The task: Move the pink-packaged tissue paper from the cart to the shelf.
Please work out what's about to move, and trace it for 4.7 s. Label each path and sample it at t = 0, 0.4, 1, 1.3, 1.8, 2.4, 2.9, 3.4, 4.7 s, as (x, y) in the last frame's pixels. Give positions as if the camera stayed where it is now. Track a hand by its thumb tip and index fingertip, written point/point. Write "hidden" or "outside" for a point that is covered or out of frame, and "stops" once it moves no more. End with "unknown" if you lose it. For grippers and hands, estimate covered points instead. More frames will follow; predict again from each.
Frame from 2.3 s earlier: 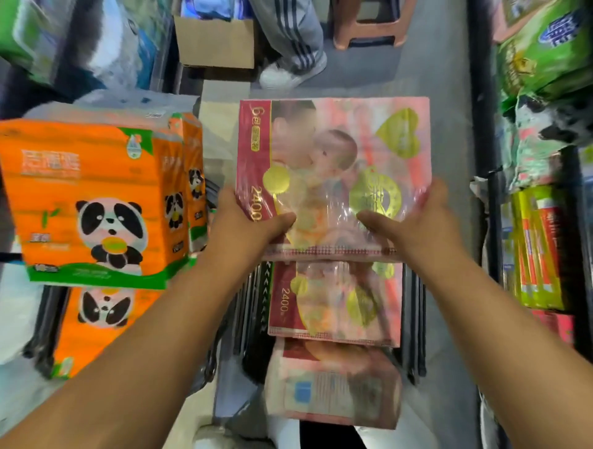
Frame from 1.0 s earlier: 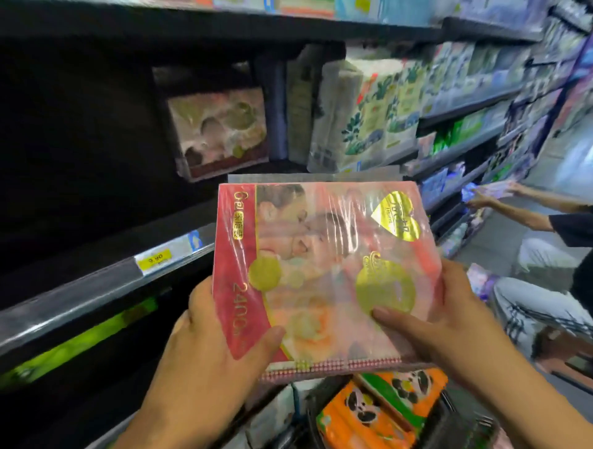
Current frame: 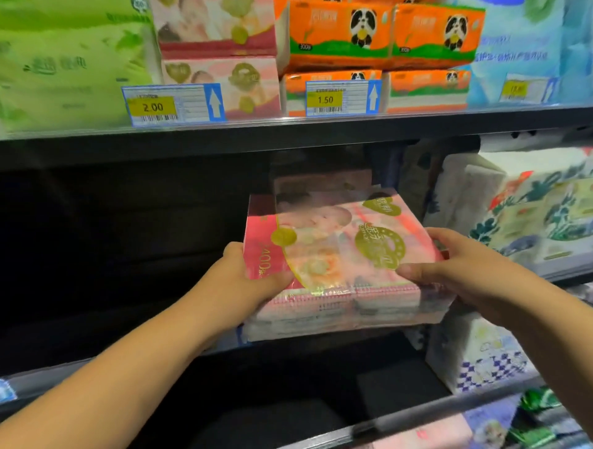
pink tissue pack with red side stripe: (341, 259) (333, 232) (325, 223) (326, 220) (328, 214) (333, 216) (328, 226) stops
left hand: (299, 269)/(285, 266) (308, 262)/(277, 241) (311, 256)/(277, 240) (310, 254)/(283, 251) (320, 250)/(290, 236) (308, 269)/(287, 249) (348, 336)/(334, 283) outside outside
right hand: (396, 269)/(402, 240) (388, 254)/(404, 217) (371, 252)/(396, 232) (356, 263)/(351, 239) (352, 265)/(348, 248) (358, 265)/(359, 240) (368, 330)/(381, 286) outside unknown

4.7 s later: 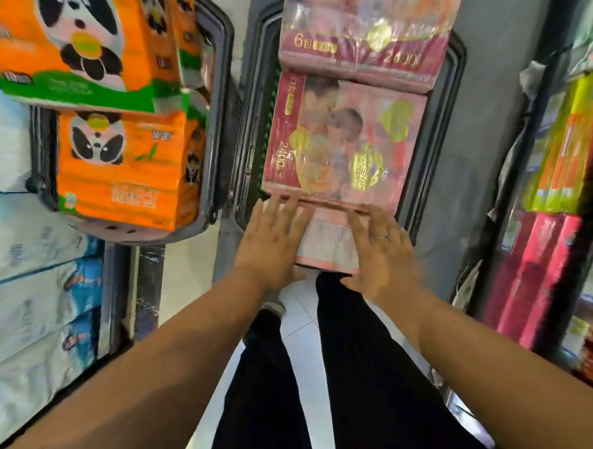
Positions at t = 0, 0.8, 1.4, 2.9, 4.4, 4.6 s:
pink tissue pack with red side stripe: (326, 241) (328, 246) (303, 281) hidden hidden hidden
left hand: (312, 263)/(308, 197) (292, 260)/(306, 211) (277, 293)/(273, 219) unknown
right hand: (340, 278)/(355, 205) (344, 273)/(356, 217) (333, 323)/(341, 236) unknown

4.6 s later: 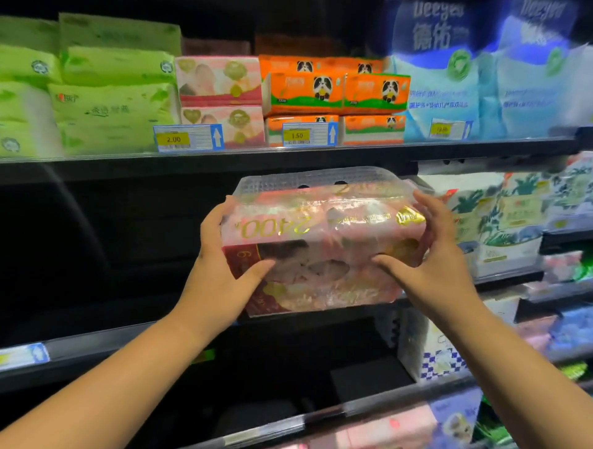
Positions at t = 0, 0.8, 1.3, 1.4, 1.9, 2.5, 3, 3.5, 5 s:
pink tissue pack with red side stripe: (324, 248) (338, 241) (329, 237) (328, 236) (331, 231) (334, 233) (326, 244) stops
left hand: (272, 262)/(237, 200) (300, 242)/(274, 203) (300, 260)/(278, 209) (301, 258)/(281, 213) (307, 255)/(287, 232) (319, 289)/(310, 240) outside/(358, 403) outside outside
right hand: (372, 259)/(411, 192) (364, 241)/(391, 201) (342, 256)/(369, 205) (343, 256)/(365, 208) (356, 251)/(349, 227) (340, 284)/(352, 261) outside/(419, 427) outside outside

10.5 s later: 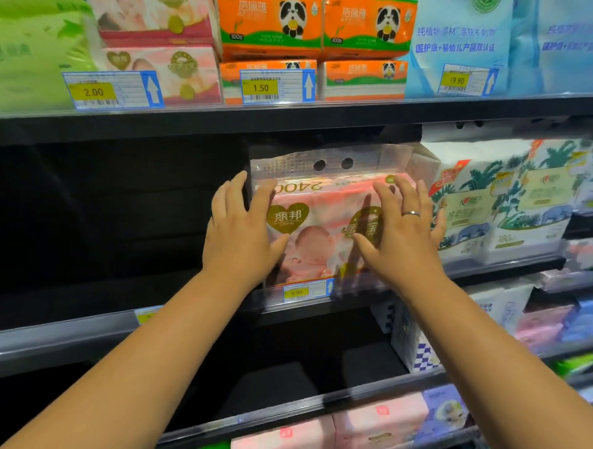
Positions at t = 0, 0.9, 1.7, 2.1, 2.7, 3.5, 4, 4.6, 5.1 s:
left hand: (290, 237)/(273, 181) outside outside outside outside outside outside outside outside
right hand: (356, 230)/(378, 180) outside unknown

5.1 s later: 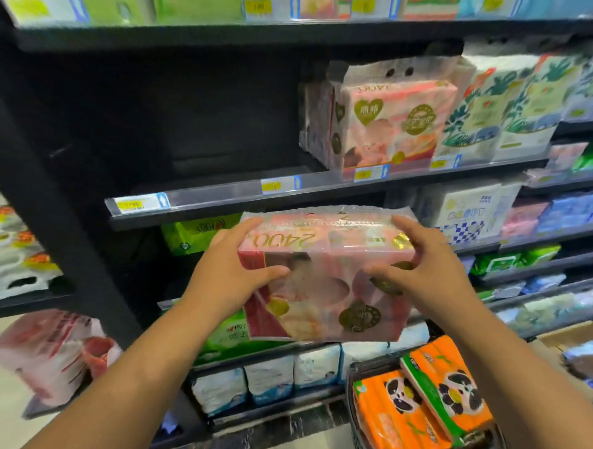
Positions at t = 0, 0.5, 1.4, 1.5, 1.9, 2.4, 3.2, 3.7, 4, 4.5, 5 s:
pink tissue pack with red side stripe: (326, 280) (285, 143) (276, 124) (278, 126) (275, 130) (264, 131) (259, 125) (260, 119) (260, 117) (261, 117) (261, 108)
left hand: (287, 265)/(263, 209) (234, 143)/(190, 64) (240, 132)/(209, 84) (244, 132)/(212, 88) (246, 138)/(205, 87) (236, 153)/(213, 131) (230, 141)/(209, 122) (235, 137)/(220, 124) (234, 140)/(222, 118) (238, 142)/(219, 117) (257, 153)/(242, 138)
right hand: (365, 265)/(389, 211) (334, 136)/(363, 66) (308, 127)/(323, 82) (308, 129)/(321, 89) (299, 129)/(323, 81) (287, 146)/(301, 97) (283, 144)/(278, 128) (280, 153)/(270, 130) (279, 155)/(271, 131) (282, 155)/(276, 134) (272, 155)/(278, 137)

